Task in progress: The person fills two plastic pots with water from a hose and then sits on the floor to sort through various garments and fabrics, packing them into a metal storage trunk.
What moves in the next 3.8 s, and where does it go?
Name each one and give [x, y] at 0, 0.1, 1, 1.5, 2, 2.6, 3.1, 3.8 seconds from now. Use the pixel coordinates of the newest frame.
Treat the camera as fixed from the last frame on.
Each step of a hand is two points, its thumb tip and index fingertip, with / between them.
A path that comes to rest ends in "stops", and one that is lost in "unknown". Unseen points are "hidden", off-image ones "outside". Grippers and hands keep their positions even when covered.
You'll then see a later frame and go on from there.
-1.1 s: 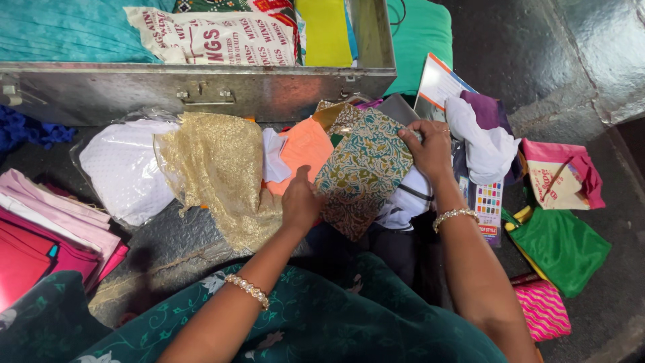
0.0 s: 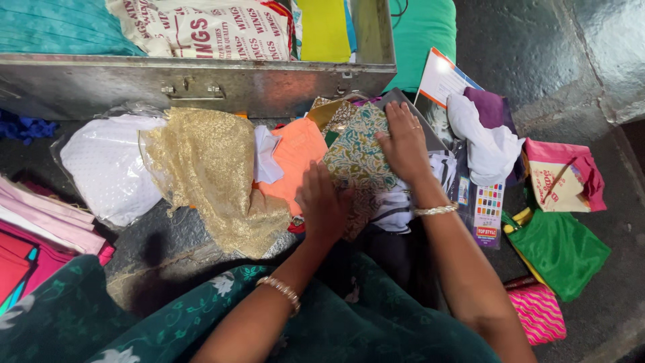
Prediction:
folded teal and cream floral fabric: [361, 166] [360, 165] [387, 171] [432, 218] outside outside outside hidden
left hand: [355, 194]/[323, 163] [334, 188]/[314, 166] [391, 196]/[378, 144] [409, 207]/[422, 155] [421, 331]/[436, 303] [421, 276]/[434, 249] [460, 208]/[469, 172] unknown
right hand: [377, 134]/[389, 108] [390, 128]/[397, 112] [395, 161]/[426, 115] [433, 225]/[440, 192] outside outside [575, 300]/[614, 307] unknown

